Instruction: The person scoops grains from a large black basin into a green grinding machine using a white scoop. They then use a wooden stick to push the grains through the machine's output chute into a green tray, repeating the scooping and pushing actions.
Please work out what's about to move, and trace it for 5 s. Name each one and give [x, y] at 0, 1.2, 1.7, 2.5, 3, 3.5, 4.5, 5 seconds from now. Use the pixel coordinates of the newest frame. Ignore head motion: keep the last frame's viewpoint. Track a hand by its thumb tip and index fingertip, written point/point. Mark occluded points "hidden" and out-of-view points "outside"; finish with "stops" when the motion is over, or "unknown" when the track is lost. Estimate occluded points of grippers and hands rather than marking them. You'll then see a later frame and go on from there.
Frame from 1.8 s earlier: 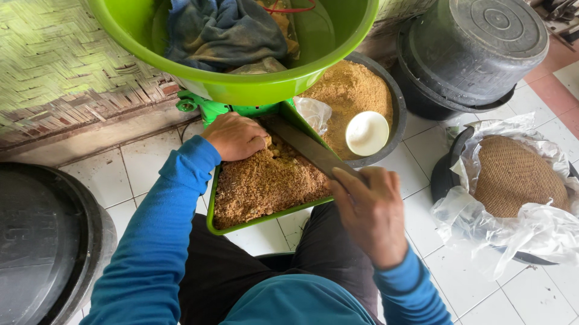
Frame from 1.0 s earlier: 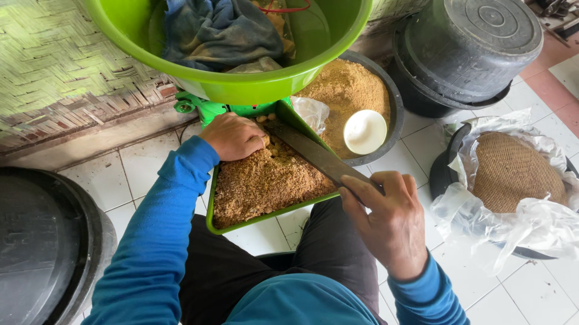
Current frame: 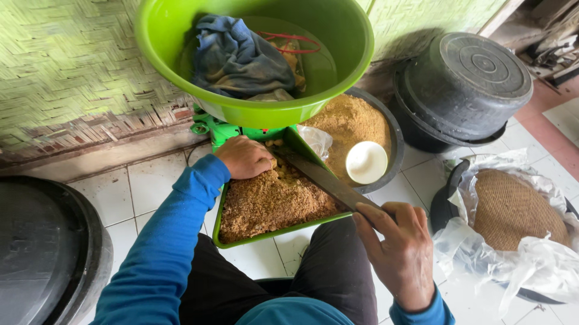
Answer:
flat wooden stick: [332, 184] [324, 180] [325, 179] [326, 180] [352, 179] [394, 166] [331, 56] [338, 67]
right hand: [358, 219]/[363, 206] [347, 212]/[352, 200] [348, 209]/[354, 198] [350, 208]/[354, 196] [394, 223]/[399, 208] [421, 201]/[428, 191] [388, 83]/[397, 75] [316, 155]/[319, 154]

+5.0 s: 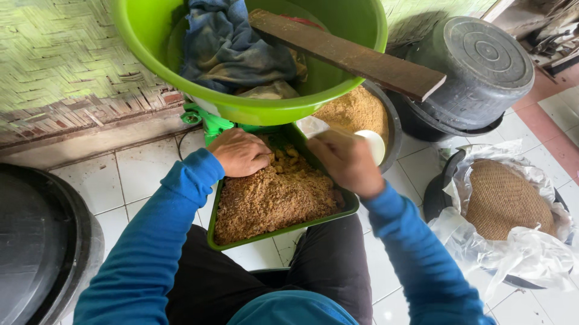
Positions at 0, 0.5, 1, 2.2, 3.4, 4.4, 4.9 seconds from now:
flat wooden stick: [344, 54] [344, 54] [344, 54] [344, 54] [344, 54] [327, 58] [483, 115]
left hand: [267, 159]/[263, 159] [267, 160]/[250, 166] [269, 160]/[257, 162] [271, 161]/[259, 162] [273, 158]/[253, 161] [266, 157]/[248, 164] [266, 157]/[264, 158]
right hand: [316, 149]/[318, 148] [296, 114]/[292, 113] [293, 114]/[290, 113] [262, 115]/[264, 116] [261, 119]/[264, 119] [364, 104]/[389, 92] outside

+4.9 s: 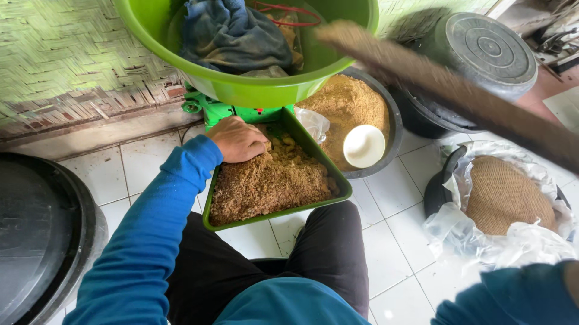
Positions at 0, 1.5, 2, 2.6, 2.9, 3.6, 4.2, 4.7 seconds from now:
flat wooden stick: [457, 95] [319, 175] [314, 168] [297, 161] [297, 159] [371, 188] [321, 166] [305, 162]
right hand: [558, 169]/[573, 160] [345, 216]/[364, 209] [339, 208]/[355, 201] [318, 202]/[327, 189] [318, 202]/[324, 187] [427, 212]/[432, 211] [356, 202]/[361, 194] [329, 200]/[335, 189]

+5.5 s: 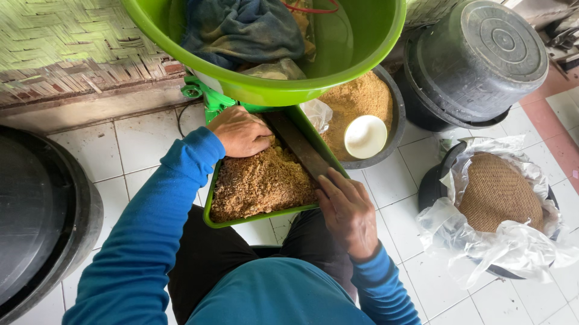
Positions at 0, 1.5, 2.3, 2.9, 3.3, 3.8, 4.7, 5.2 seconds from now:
flat wooden stick: [303, 152] [365, 181] [356, 183] [320, 158] [308, 156] [314, 157] [329, 168] [323, 178]
left hand: [268, 142]/[267, 137] [268, 140]/[252, 144] [269, 140]/[259, 142] [265, 141]/[258, 142] [267, 142]/[264, 138] [267, 140]/[264, 137] [270, 138]/[264, 140] [266, 141]/[254, 138]
right hand: [321, 193]/[324, 177] [417, 213]/[423, 211] [389, 219]/[401, 213] [344, 201]/[355, 186] [324, 198]/[333, 182] [331, 199]/[345, 183] [381, 221]/[371, 209] [370, 237]/[373, 206]

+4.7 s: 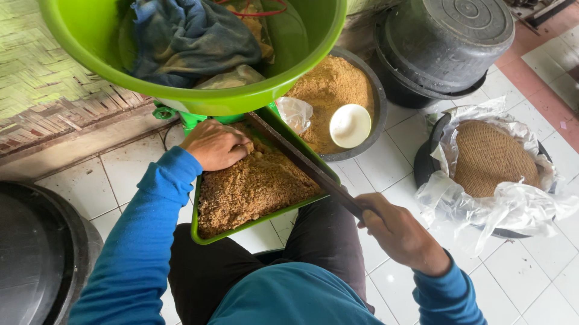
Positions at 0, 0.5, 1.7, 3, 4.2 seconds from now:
flat wooden stick: [308, 167] [303, 178] [394, 68] hidden [333, 170]
left hand: [247, 147]/[242, 150] [245, 150]/[233, 149] [227, 170]/[227, 149] [264, 152]/[270, 140] [242, 157]/[238, 150]
right hand: [366, 210]/[356, 200] [359, 228]/[357, 197] [391, 101]/[408, 100] outside [389, 206]/[381, 178]

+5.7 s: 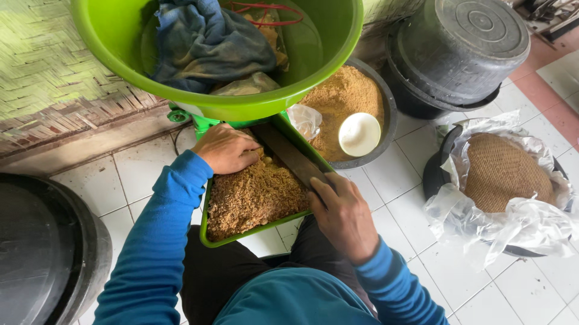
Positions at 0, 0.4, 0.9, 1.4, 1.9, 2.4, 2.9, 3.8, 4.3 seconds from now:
flat wooden stick: [295, 159] [297, 158] [366, 184] [315, 173] [294, 157] [340, 181] [328, 176] [299, 160] [298, 159]
right hand: [311, 196]/[314, 179] [318, 194]/[322, 177] [406, 210]/[418, 199] [346, 209]/[351, 197] [315, 192]/[316, 178] [375, 210]/[380, 201] [360, 209]/[366, 199] [317, 196]/[321, 185] [316, 192]/[319, 179]

